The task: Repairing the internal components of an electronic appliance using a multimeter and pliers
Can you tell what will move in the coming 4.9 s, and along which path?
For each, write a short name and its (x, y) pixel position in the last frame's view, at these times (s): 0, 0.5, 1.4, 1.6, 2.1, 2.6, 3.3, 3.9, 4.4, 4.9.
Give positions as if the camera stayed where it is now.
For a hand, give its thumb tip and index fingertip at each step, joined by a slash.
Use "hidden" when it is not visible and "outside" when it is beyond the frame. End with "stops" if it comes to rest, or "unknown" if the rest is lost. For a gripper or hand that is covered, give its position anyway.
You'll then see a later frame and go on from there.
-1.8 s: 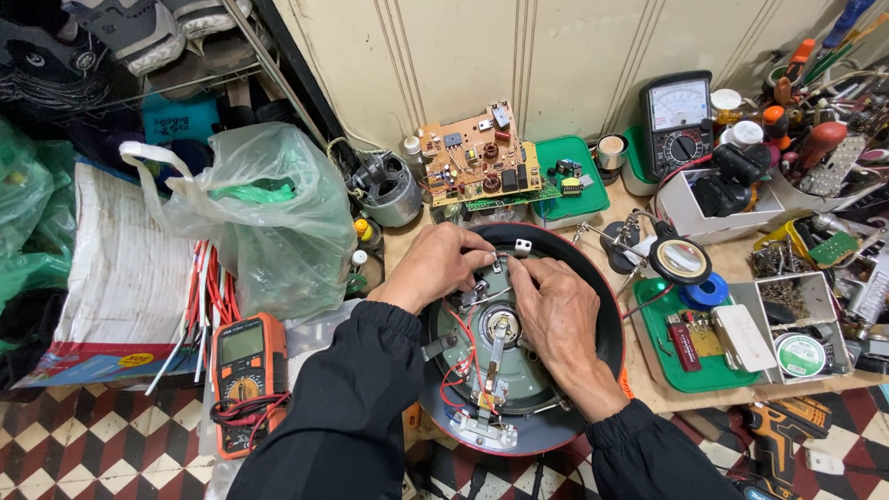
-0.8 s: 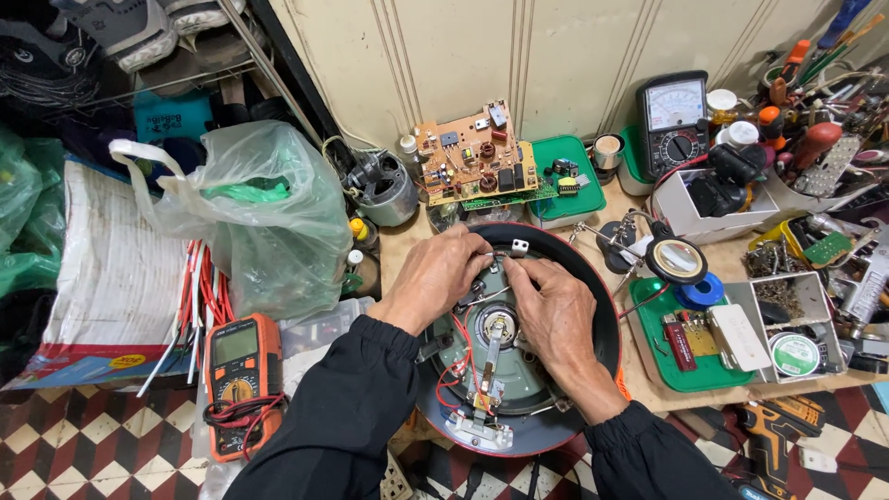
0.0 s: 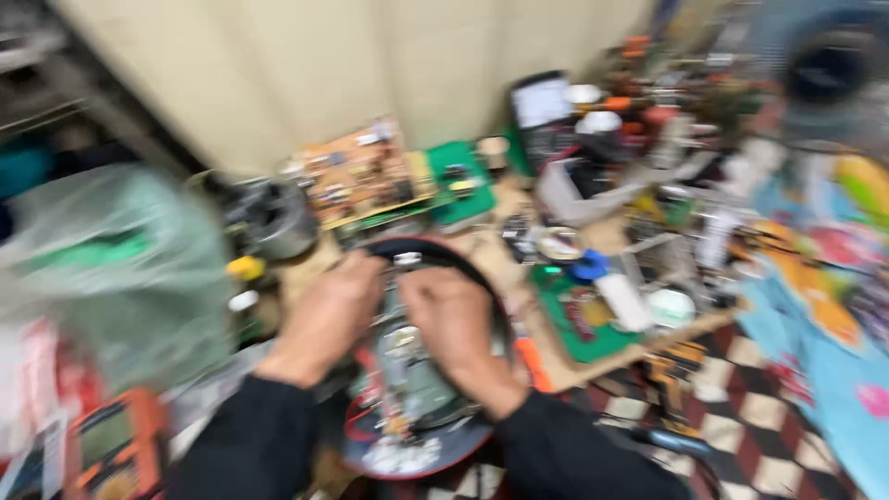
silver metal spray gun: (714, 236) (714, 236) (714, 236) (714, 236) (714, 236) (714, 236) (714, 236) (714, 236) (726, 222) (755, 220)
left hand: (375, 286)/(379, 281) (383, 289)/(383, 278) (372, 265)/(369, 257) (366, 260)/(366, 252) (371, 262)/(368, 251) (372, 284)/(368, 278) (385, 283)/(381, 272) (380, 280)/(379, 267) (379, 283)/(376, 267) (377, 284)/(371, 269)
right hand: (407, 284)/(402, 295) (418, 292)/(420, 299) (620, 298)/(611, 288) (620, 298)/(610, 296) (614, 303)/(600, 301) (711, 405)/(694, 428) (636, 464)/(634, 435) (757, 270)/(749, 267) (704, 249)/(716, 254) (739, 238)/(736, 238)

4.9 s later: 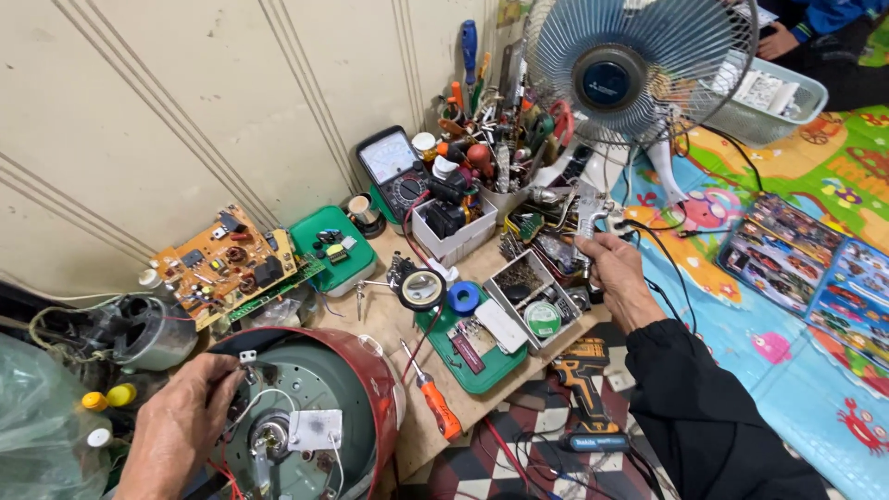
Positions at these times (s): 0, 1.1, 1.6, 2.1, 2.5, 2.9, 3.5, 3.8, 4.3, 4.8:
silver metal spray gun: (588, 222) (651, 374) (585, 406) (620, 446) (646, 363) (633, 345) (627, 350) stops
right hand: (581, 241)/(583, 241) (659, 403)/(649, 400) (612, 461)/(595, 449) (638, 492)/(617, 485) (647, 374)/(648, 386) (641, 343)/(644, 342) (585, 253)/(590, 248) (575, 250)/(576, 239) (580, 241)/(590, 245) (596, 226)/(592, 230)

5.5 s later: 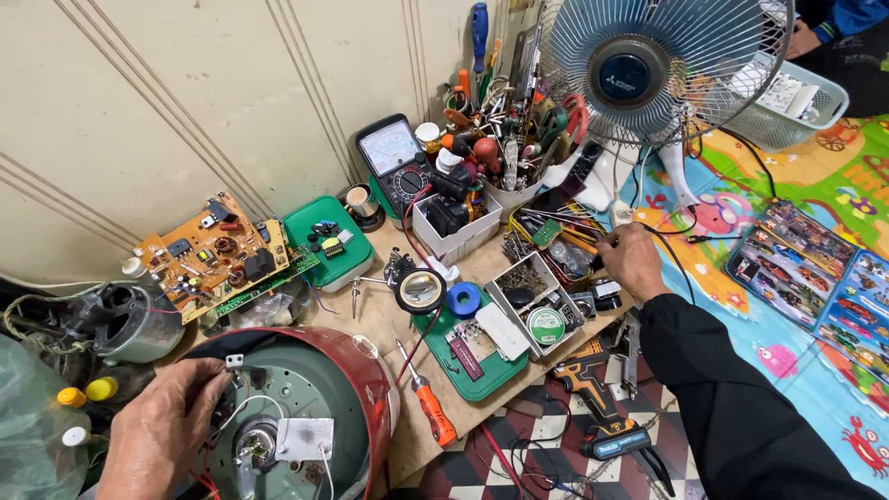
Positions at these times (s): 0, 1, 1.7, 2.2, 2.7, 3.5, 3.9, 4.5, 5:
red round rice cooker body: (283, 419) (283, 419) (283, 419) (283, 419) (283, 419) (283, 419) (283, 419) (277, 443) (290, 441)
red and black handled pliers: hidden (580, 211) (593, 222) (638, 254) (647, 382) (307, 380) (274, 379) (303, 398) (250, 437)
left hand: (221, 390)/(213, 375) (217, 392)/(211, 378) (216, 388)/(212, 378) (209, 389)/(204, 379) (217, 384)/(214, 372) (205, 383)/(209, 373) (207, 384)/(208, 378) (190, 397)/(190, 396) (207, 393)/(206, 388)
right hand: (601, 244)/(609, 249) (597, 221)/(604, 225) (619, 215)/(624, 218) (671, 229)/(676, 237) (665, 392)/(643, 400) (340, 415)/(343, 399) (321, 376)/(317, 361) (310, 436)/(336, 437) (251, 456)/(278, 469)

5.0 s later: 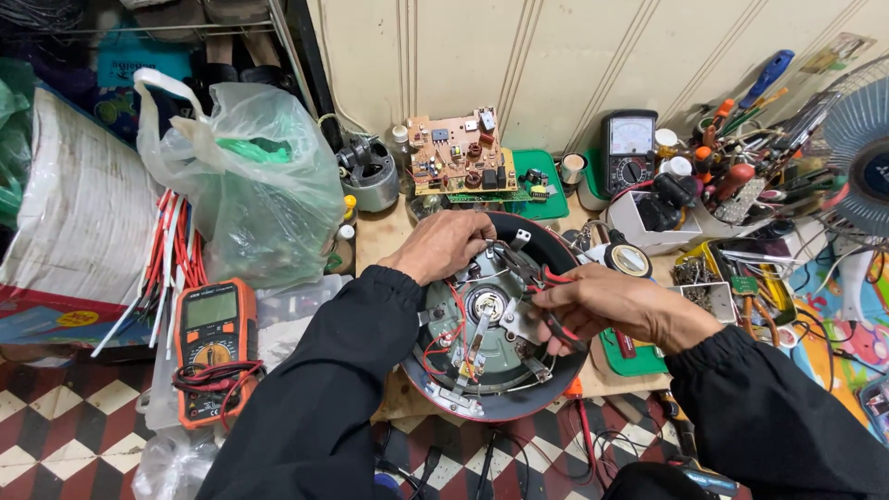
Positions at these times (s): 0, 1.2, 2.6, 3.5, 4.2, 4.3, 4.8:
right hand: (536, 300)/(539, 321) (532, 288)/(517, 310) (533, 300)/(512, 305) (533, 292)/(511, 300) (532, 293)/(513, 300) (532, 287)/(514, 300) (525, 281)/(517, 302)

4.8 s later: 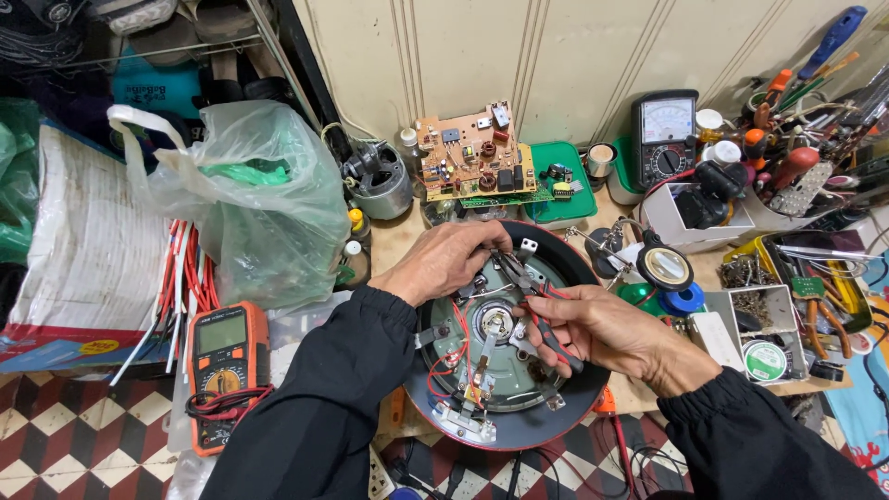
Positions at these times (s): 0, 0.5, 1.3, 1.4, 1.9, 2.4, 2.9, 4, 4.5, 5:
red round rice cooker body: (507, 336) (507, 337) (506, 336) (505, 336) (505, 337) (509, 335) (500, 336) (494, 323) (516, 339) (530, 363)
red and black handled pliers: (533, 301) (536, 301) (534, 300) (533, 301) (534, 303) (535, 308) (617, 322) (644, 330) (549, 457) (477, 433)
left hand: (486, 253)/(503, 248) (486, 252)/(502, 249) (488, 254)/(500, 250) (487, 254)/(499, 248) (488, 253)/(502, 251) (475, 260)/(503, 232) (488, 256)/(492, 251) (388, 309)/(394, 341) (472, 429)/(457, 384) (413, 379)/(409, 349)
right hand: (535, 298)/(528, 320) (533, 295)/(536, 323) (539, 303)/(528, 320) (536, 302)/(524, 319) (535, 302)/(524, 319) (535, 309)/(521, 324) (611, 332)/(590, 328) (618, 350)/(616, 368) (544, 433)/(519, 439) (475, 443)/(454, 444)

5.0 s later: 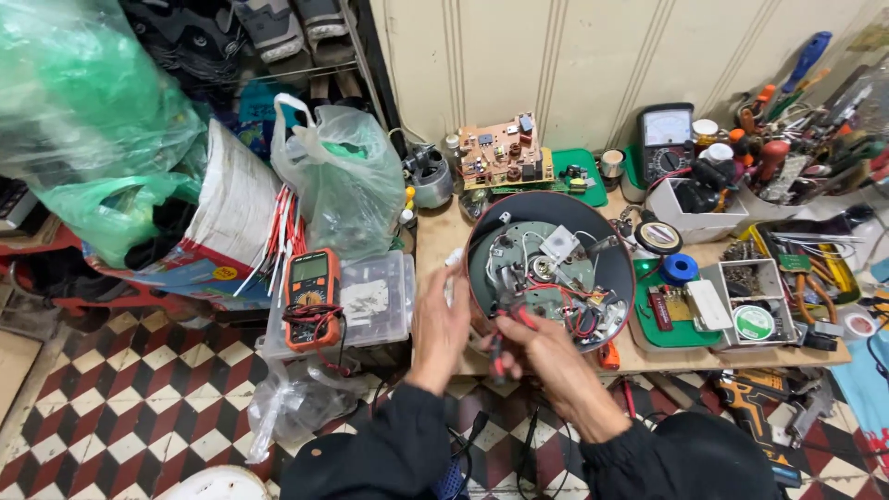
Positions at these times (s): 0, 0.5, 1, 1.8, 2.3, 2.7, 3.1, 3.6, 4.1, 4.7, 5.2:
red and black handled pliers: (507, 317) (480, 309) (479, 302) (495, 292) (496, 296) (490, 299) (492, 301) (485, 303) stops
left hand: (461, 284)/(458, 269) (476, 237)/(473, 240) (481, 239)/(474, 256) (480, 252)/(477, 251) (478, 257)/(472, 266) (484, 245)/(480, 240) (483, 247)/(475, 254) (479, 251)/(475, 257) stops
right hand: (505, 321)/(490, 327) (481, 303)/(468, 314) (489, 289)/(471, 294) (503, 288)/(480, 285) (497, 282)/(472, 286) (495, 287)/(472, 288) (498, 288)/(474, 288) (490, 290)/(473, 295) (487, 292)/(472, 301) stops

